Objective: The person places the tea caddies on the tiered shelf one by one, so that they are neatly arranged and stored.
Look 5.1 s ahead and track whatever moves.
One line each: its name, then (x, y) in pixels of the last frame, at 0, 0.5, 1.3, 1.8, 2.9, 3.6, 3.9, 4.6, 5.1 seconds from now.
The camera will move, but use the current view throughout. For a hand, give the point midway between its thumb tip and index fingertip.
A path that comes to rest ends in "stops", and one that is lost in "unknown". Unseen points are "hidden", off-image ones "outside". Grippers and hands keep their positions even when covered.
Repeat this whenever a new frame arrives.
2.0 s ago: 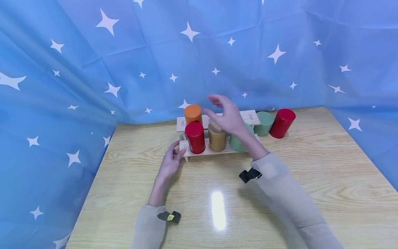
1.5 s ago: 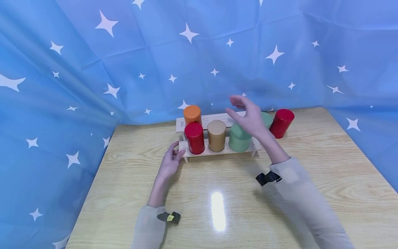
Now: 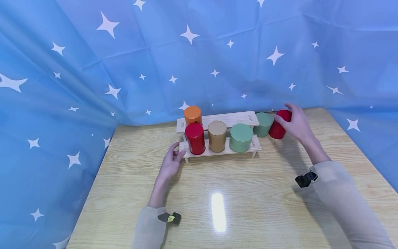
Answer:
red cylindrical tea caddy: (280, 124) (281, 124) (286, 116) (283, 108) (257, 105) (228, 109) (219, 110) (214, 109) (215, 109)
right hand: (286, 109) (288, 112) (293, 106) (289, 98) (260, 96) (228, 101) (218, 103) (216, 99) (232, 97)

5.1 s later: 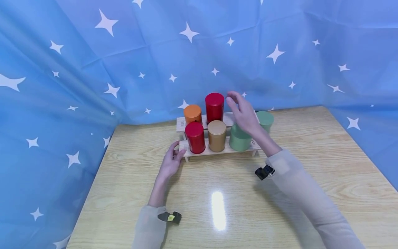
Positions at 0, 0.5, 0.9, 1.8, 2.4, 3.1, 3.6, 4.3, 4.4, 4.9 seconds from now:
green round tea caddy: (264, 122) (264, 122) (264, 122) (263, 122) (262, 123) (267, 121) (276, 110) (267, 104) (263, 106) (252, 108)
right hand: (232, 96) (252, 97) (265, 98) (269, 110) (267, 115) (275, 110) (286, 101) (276, 97) (273, 98) (260, 99)

